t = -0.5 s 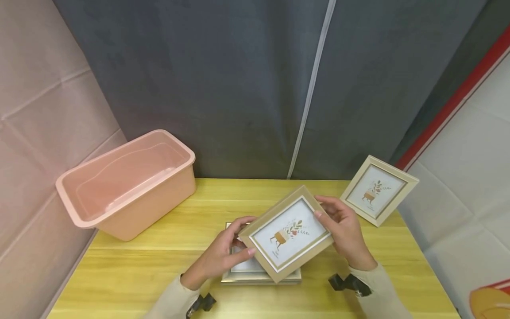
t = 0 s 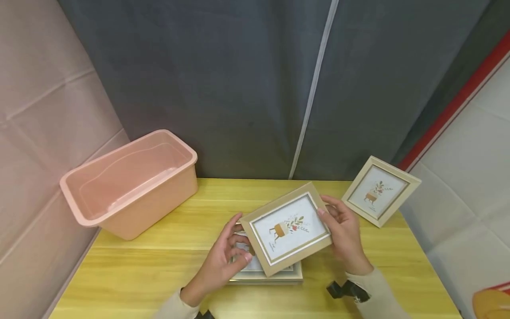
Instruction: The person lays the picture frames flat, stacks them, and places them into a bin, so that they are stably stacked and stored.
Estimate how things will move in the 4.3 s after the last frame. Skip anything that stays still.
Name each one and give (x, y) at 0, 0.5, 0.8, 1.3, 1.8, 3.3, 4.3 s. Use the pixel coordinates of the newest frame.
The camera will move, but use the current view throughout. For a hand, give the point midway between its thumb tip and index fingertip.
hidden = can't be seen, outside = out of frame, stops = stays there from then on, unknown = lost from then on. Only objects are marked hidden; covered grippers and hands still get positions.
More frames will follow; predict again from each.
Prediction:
tan wooden picture frame: (288, 229) (281, 229) (277, 230) (268, 237) (262, 243) stops
left hand: (245, 235) (243, 236) (237, 234) (228, 234) (226, 236) (231, 240) (232, 241)
right hand: (319, 204) (316, 210) (312, 215) (303, 227) (297, 237) (321, 224) (373, 185)

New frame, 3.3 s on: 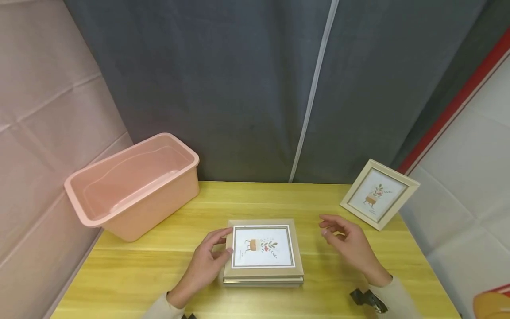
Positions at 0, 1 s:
right hand: (321, 225) (372, 187)

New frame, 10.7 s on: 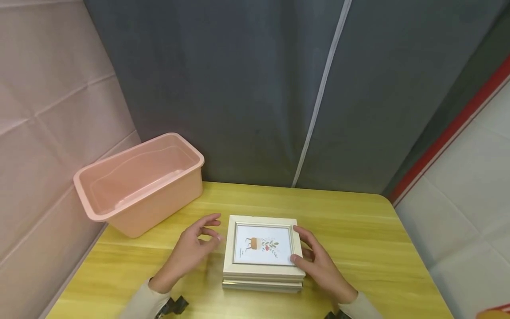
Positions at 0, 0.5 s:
left hand: (221, 227) (179, 210)

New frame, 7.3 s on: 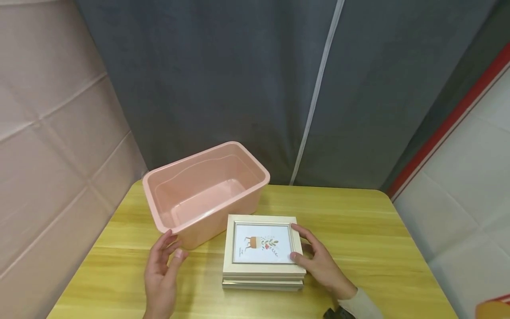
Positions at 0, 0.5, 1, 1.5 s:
left hand: (173, 244) (206, 244) (224, 232) (225, 229)
right hand: (291, 241) (295, 237) (302, 232) (298, 232)

